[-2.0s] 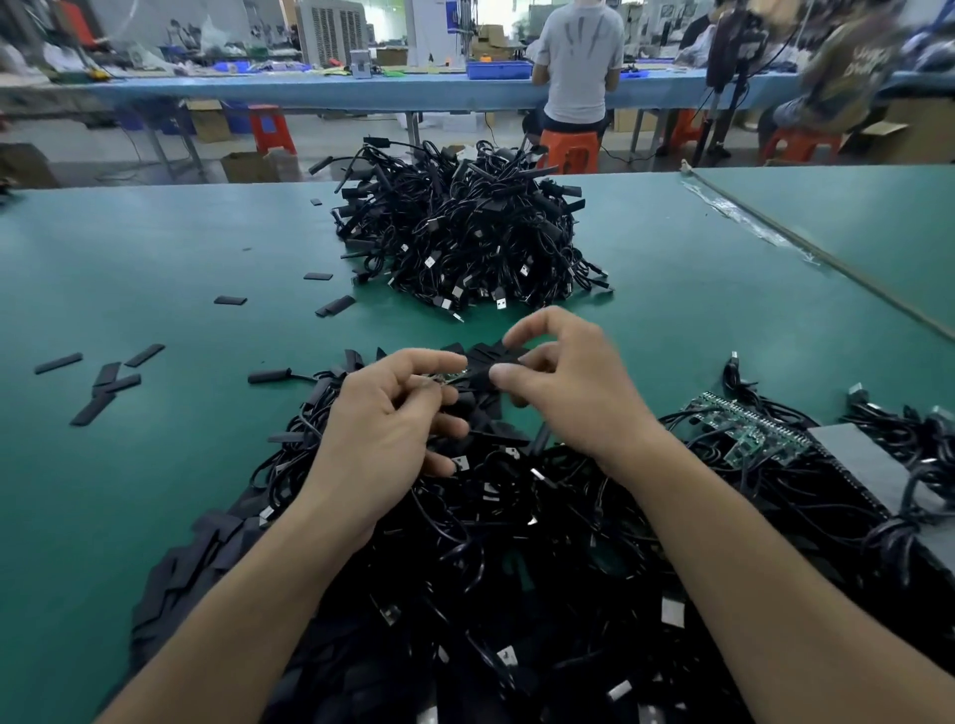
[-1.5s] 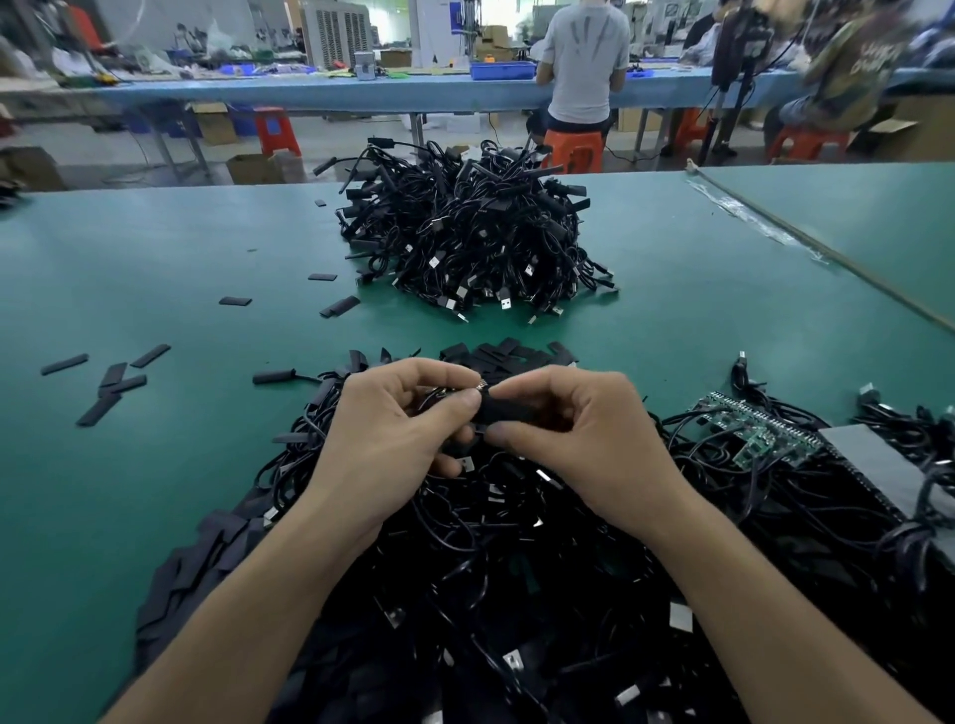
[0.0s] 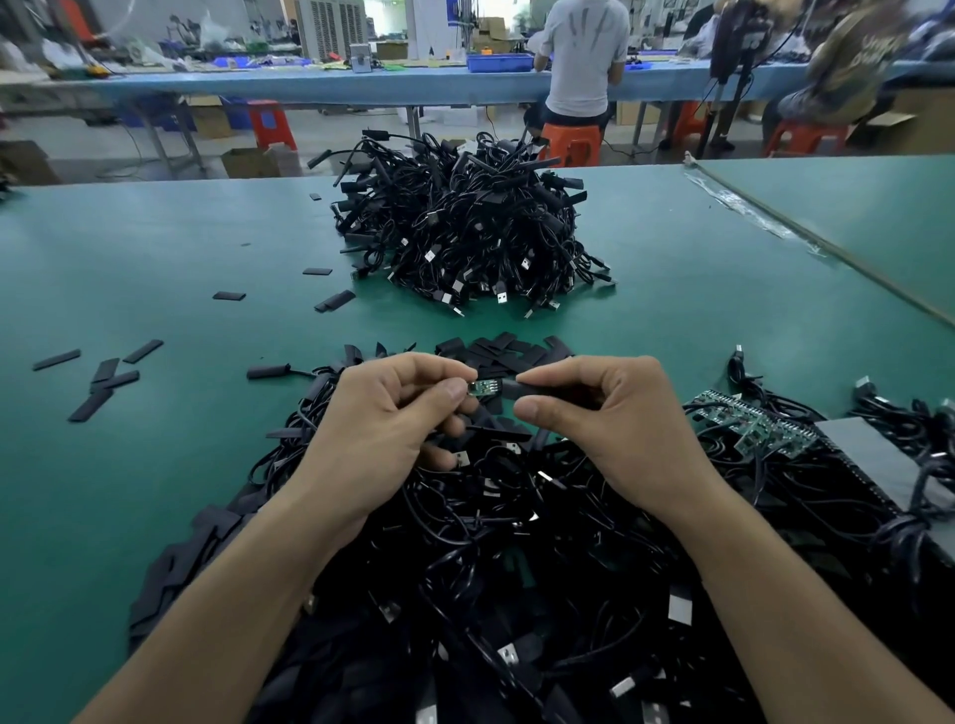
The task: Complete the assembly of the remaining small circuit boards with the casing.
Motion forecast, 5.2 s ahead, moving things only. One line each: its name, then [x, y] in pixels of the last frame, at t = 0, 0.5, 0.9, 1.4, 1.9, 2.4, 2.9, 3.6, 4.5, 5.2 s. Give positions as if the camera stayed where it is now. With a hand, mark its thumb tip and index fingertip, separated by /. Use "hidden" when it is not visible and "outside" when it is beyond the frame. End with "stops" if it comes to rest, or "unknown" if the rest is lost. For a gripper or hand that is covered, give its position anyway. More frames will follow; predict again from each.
black USB cable with small circuit board: [483, 388] [485, 396] [473, 400] [487, 394] [487, 407] [485, 405] [487, 403] hidden hidden hidden
flat black casing sleeve: [530, 391] [532, 397] [521, 410] [535, 399] [530, 405] [514, 388] [508, 385] hidden hidden hidden
green circuit board panel with cables: [751, 425] [751, 425] [751, 425] [751, 425] [751, 425] [751, 425] [751, 425] [758, 429] [522, 355] [545, 350]
left hand: [458, 388]/[476, 382] [462, 394]/[482, 393] [480, 408]/[480, 383] [472, 400]/[483, 417] [475, 412]/[480, 430] [474, 405]/[482, 429] [480, 405]/[488, 426] [407, 399]/[415, 394] [475, 392]/[464, 357] [480, 376]/[487, 380]
right hand: [510, 408]/[516, 379] [510, 411]/[513, 386] [501, 431]/[503, 396] [509, 415]/[508, 381] [510, 414]/[507, 387] [513, 401]/[529, 357] [522, 381]/[530, 363] [583, 404]/[595, 422] [432, 482]/[452, 484] [426, 441]/[440, 461]

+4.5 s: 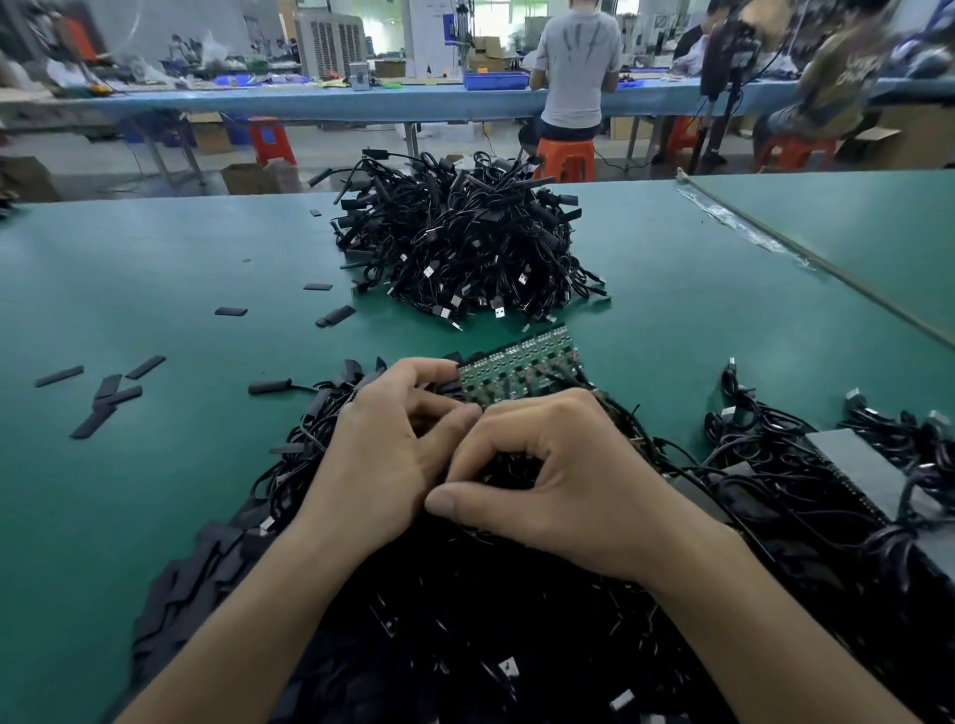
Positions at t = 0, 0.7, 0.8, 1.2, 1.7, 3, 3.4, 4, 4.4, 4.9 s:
green circuit board panel with cables: [519, 372] [544, 368] [499, 375] [522, 423] [518, 458] [600, 474] [617, 467] [655, 451] [692, 435] [692, 435]
black USB cable with small circuit board: hidden hidden hidden [487, 392] [476, 415] [451, 379] [454, 380] [462, 388] [464, 384] [472, 393]
flat black casing sleeve: hidden hidden hidden hidden hidden hidden hidden [531, 373] [499, 412] [507, 394]
left hand: [474, 406]/[463, 372] [479, 391]/[486, 395] [477, 393]/[489, 396] [498, 404]/[502, 411] [500, 431]/[474, 436] [436, 392]/[466, 358] [441, 392]/[464, 362] [458, 397]/[469, 371] [462, 398]/[463, 384] [464, 404]/[475, 389]
right hand: [433, 496]/[452, 497] [428, 456]/[441, 475] [456, 402]/[463, 416] [488, 400]/[500, 389] [495, 419]/[489, 425] [592, 420]/[552, 421] [565, 419]/[561, 408] [526, 371]/[531, 368] [487, 435]/[487, 395] [506, 406]/[510, 383]

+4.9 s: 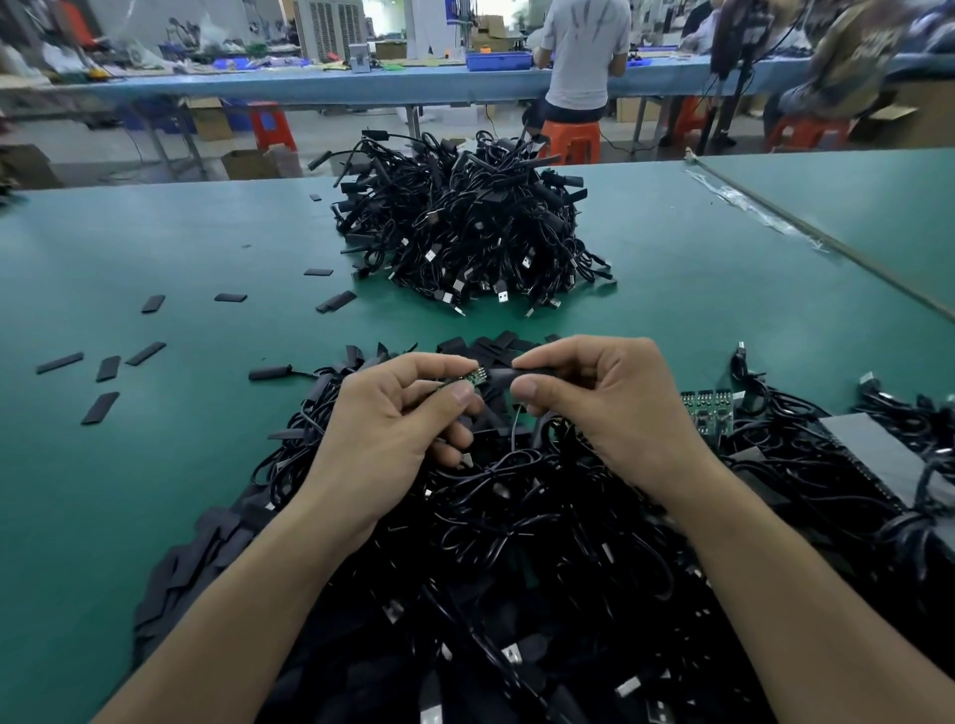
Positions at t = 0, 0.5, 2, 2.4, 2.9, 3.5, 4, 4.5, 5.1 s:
black USB cable with small circuit board: [475, 378] [481, 384] [490, 397] [492, 401] [487, 393] [488, 394] [483, 397] [471, 393] [533, 356]
flat black casing sleeve: [510, 379] [510, 379] [525, 394] [525, 394] [528, 389] [535, 392] [529, 394] [493, 373] [566, 302]
left hand: [466, 389]/[477, 374] [465, 393]/[481, 378] [475, 406]/[493, 392] [481, 409]/[491, 391] [485, 393]/[480, 399] [474, 397]/[483, 409] [469, 396]/[483, 410] [461, 391]/[470, 409] [523, 416]/[520, 415]
right hand: [509, 391]/[514, 368] [515, 386]/[516, 371] [510, 412]/[508, 384] [510, 413]/[507, 383] [499, 409]/[504, 383] [500, 408]/[500, 381] [497, 414]/[494, 370] [503, 380]/[511, 351] [589, 303]/[604, 303]

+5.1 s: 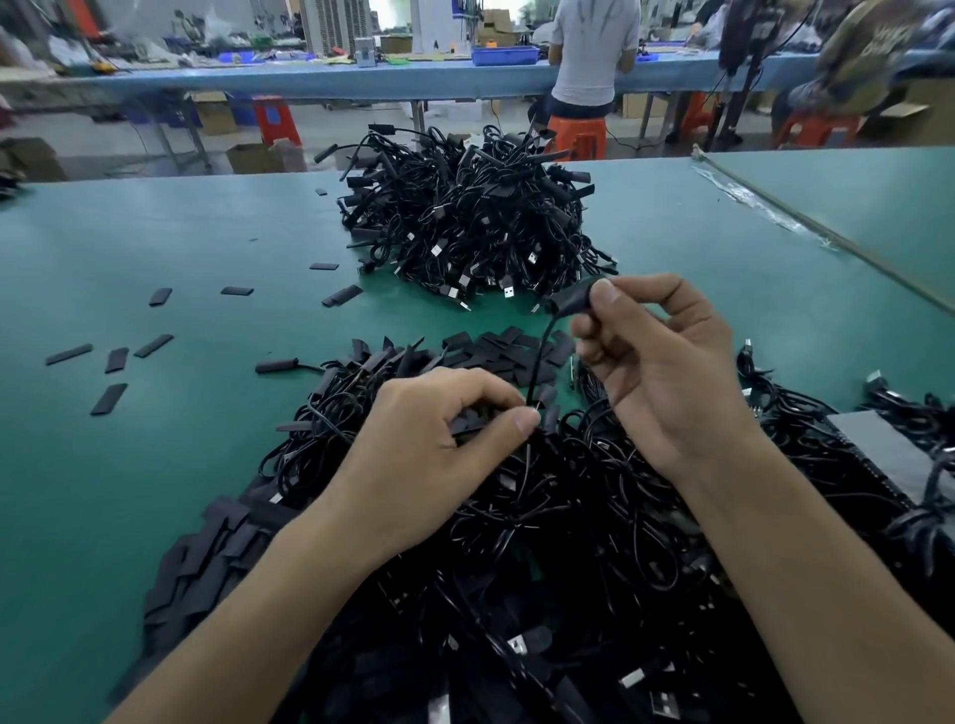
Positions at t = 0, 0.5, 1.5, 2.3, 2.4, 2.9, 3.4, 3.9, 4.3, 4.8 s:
left hand: [530, 410]/[527, 409] [410, 357]/[389, 354] [487, 442]/[464, 418] [474, 458]/[469, 465] [485, 455]/[475, 450] [480, 447]/[437, 408] [440, 427]/[436, 401] [424, 423]/[432, 405] [487, 446]/[457, 419] [471, 445]/[456, 416]
right hand: [597, 298]/[612, 298] [530, 391]/[510, 376] [479, 464]/[484, 426] [509, 416]/[495, 447] [501, 439]/[494, 423] [448, 474]/[450, 378] [467, 472]/[467, 448] [524, 434]/[534, 421] [491, 465]/[467, 412] [534, 374]/[531, 354]

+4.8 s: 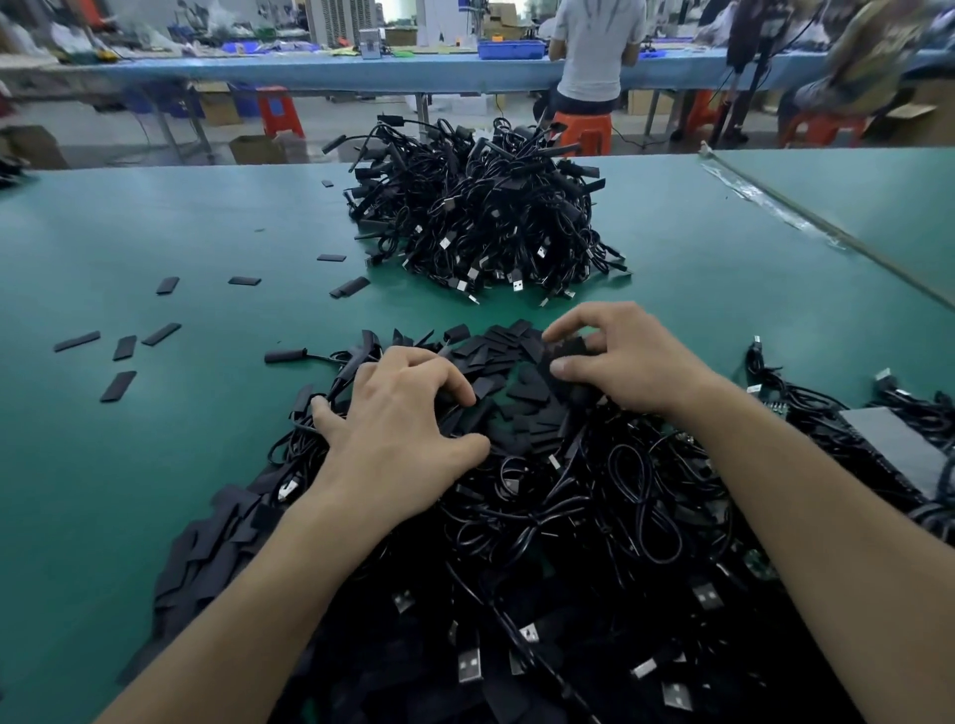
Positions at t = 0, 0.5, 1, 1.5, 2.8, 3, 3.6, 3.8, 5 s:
green circuit board panel with cables: [770, 406] [732, 418] [679, 435] [593, 404] [566, 403] [563, 413] [569, 403] [623, 399] [552, 421]
black USB cable with small circuit board: hidden hidden hidden hidden [516, 379] [513, 386] [514, 382] [520, 385] [504, 404]
left hand: [483, 436]/[469, 406] [487, 435]/[470, 411] [498, 433]/[489, 406] [563, 417]/[539, 390] [529, 393]/[522, 392] [528, 409]/[516, 408] [531, 411]/[517, 401] [536, 405]/[506, 396] [514, 379]/[502, 391]
right hand: [546, 366]/[543, 347] [639, 375]/[611, 363] [596, 352]/[588, 320] [535, 382]/[549, 377] [526, 388]/[528, 373] [522, 391]/[519, 385] [541, 394]/[543, 370] [548, 366]/[552, 354] [501, 358]/[498, 391]

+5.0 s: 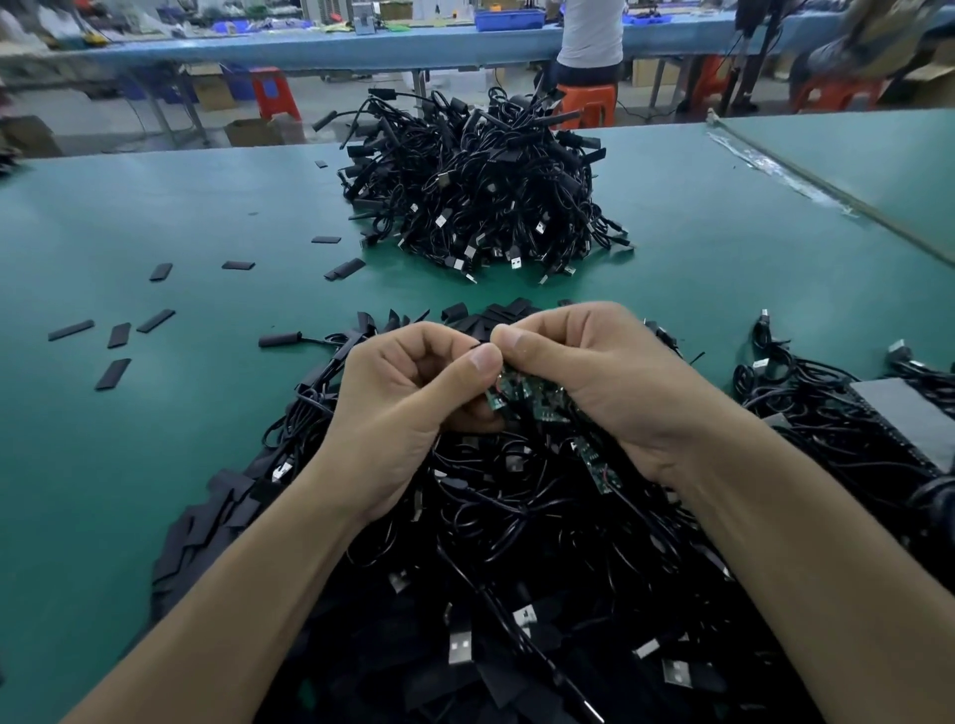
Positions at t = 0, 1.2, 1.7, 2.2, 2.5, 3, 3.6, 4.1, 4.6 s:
green circuit board panel with cables: [540, 396] [507, 408] [511, 407] [661, 413] [706, 444] [783, 402] stops
black USB cable with small circuit board: [495, 381] [481, 379] [487, 388] [485, 351] [392, 280] [417, 285] [451, 308] [428, 312] [473, 340]
left hand: [506, 355]/[494, 367] [493, 390]/[483, 382] [495, 403]/[488, 397] [482, 344]/[473, 354] [371, 266]/[376, 269] [401, 278]/[433, 288] [436, 319]/[441, 283] [432, 298]/[447, 287] [465, 351]/[470, 336]
right hand: [493, 334]/[490, 368] [496, 373]/[487, 380] [498, 384]/[488, 390] [611, 349]/[605, 346] [663, 413]/[660, 425] [566, 351]/[571, 363] [574, 388]/[566, 379] [525, 394]/[536, 383] [522, 340]/[507, 301]

